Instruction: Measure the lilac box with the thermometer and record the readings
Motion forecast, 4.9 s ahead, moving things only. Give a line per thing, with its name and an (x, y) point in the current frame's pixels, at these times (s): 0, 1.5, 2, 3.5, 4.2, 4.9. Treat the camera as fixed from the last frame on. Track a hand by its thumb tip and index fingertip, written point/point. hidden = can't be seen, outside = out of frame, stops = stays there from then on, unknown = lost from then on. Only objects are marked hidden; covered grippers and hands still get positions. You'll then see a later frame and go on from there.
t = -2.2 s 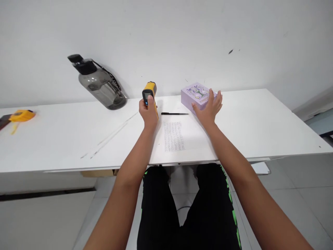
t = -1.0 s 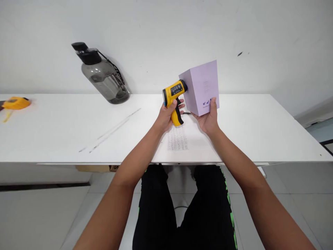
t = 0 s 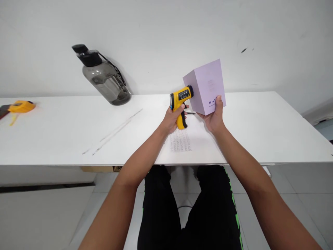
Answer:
lilac box: (206, 87) (201, 92) stops
right hand: (220, 94)/(207, 90) (216, 97)/(205, 92) (215, 97)/(203, 94) stops

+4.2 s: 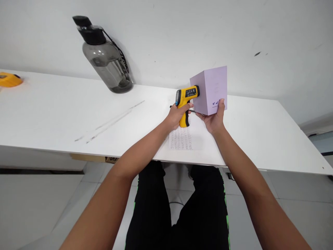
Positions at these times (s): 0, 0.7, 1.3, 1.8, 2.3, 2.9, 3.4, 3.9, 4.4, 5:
yellow infrared thermometer: (185, 100) (185, 100) (184, 99) (183, 98) (182, 96) (174, 91) (167, 87) (163, 85) stops
lilac box: (210, 90) (210, 90) (209, 90) (212, 89) (217, 85) (220, 90) (218, 97) stops
black pen: (192, 111) (192, 111) (192, 111) (192, 111) (192, 111) (192, 111) (192, 111) (192, 111) (185, 109) (221, 109)
left hand: (193, 104)/(191, 103) (194, 105)/(189, 105) (191, 106)/(182, 101) (190, 105)/(182, 101) (190, 104)/(184, 101) (178, 99)/(171, 93) (173, 92)/(163, 90) (170, 89)/(162, 91) stops
right hand: (224, 98)/(210, 94) (224, 97)/(210, 95) (222, 98)/(211, 94) (223, 98)/(214, 93) (228, 99)/(228, 92) (219, 102)/(240, 88) (215, 103)/(237, 94) (203, 105)/(213, 91) (195, 110)/(192, 114) (197, 110)/(197, 112)

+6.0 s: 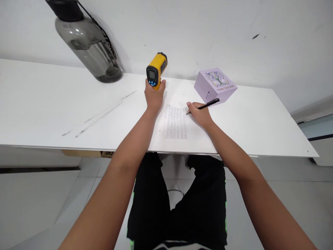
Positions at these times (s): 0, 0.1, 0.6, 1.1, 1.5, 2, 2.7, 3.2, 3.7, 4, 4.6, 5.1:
black pen: (204, 106) (203, 106) (202, 106) (202, 106) (206, 104) (216, 102) (217, 102) (206, 112) (181, 109) stops
left hand: (164, 81)/(158, 79) (165, 81)/(158, 78) (166, 81)/(158, 79) (165, 84)/(159, 79) (166, 82)/(159, 79) (167, 84)/(159, 79) (164, 88)/(160, 82) stops
right hand: (187, 102)/(190, 114) (188, 104)/(191, 114) (189, 104)/(190, 114) (189, 106)/(191, 115) (191, 103)/(191, 113) (190, 104)/(192, 113) (190, 104)/(191, 114) (183, 107)/(182, 107) (189, 107)/(184, 101) (204, 93)/(206, 86) (206, 93)/(240, 82) (208, 94)/(241, 81)

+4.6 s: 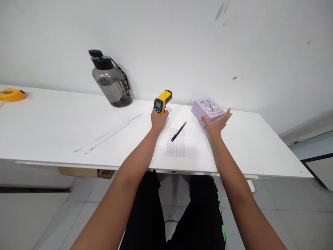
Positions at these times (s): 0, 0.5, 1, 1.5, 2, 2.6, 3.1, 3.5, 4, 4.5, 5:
yellow infrared thermometer: (162, 102) (162, 103) (161, 101) (174, 108) (178, 112) stops
lilac box: (208, 112) (208, 112) (211, 104) (210, 101) (202, 103) (201, 104) stops
left hand: (167, 112)/(164, 106) (167, 112)/(164, 106) (169, 109)/(164, 108) (176, 107)/(181, 110) (182, 117)/(185, 114) stops
right hand: (202, 117)/(229, 108) (203, 117)/(229, 108) (220, 109)/(222, 111) (227, 110)/(214, 104) (219, 110)/(207, 106) (217, 111)/(205, 108) (215, 111)/(206, 109) stops

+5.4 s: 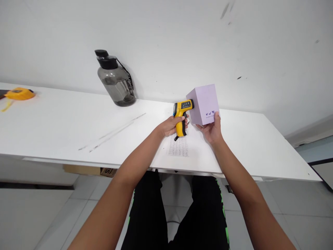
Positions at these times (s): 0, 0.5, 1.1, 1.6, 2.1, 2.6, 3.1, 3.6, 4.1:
yellow infrared thermometer: (182, 112) (182, 113) (176, 108) (177, 106) (172, 110) stops
lilac box: (203, 105) (203, 104) (205, 105) (208, 109) (206, 112) stops
black pen: (176, 138) (176, 138) (176, 138) (176, 138) (176, 138) (176, 138) (176, 138) (180, 135) (186, 125)
left hand: (186, 117)/(188, 116) (186, 117)/(188, 115) (180, 111)/(181, 109) (179, 117)/(173, 105) (174, 118)/(170, 112) (172, 119)/(169, 113) (173, 118)/(168, 113) stops
right hand: (218, 111)/(208, 110) (218, 111)/(209, 110) (213, 113)/(218, 111) (212, 113)/(223, 110) (202, 117)/(215, 110) (202, 119)/(213, 108) (195, 122)/(196, 115) (185, 133)/(182, 131) (191, 126)/(187, 126)

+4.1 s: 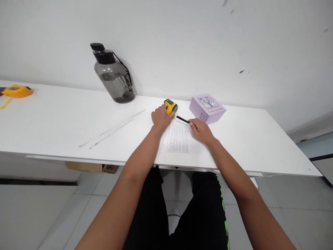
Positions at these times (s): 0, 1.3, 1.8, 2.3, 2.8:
black pen: (186, 122) (201, 123) stops
right hand: (191, 123)/(186, 122) (187, 122)/(193, 130) stops

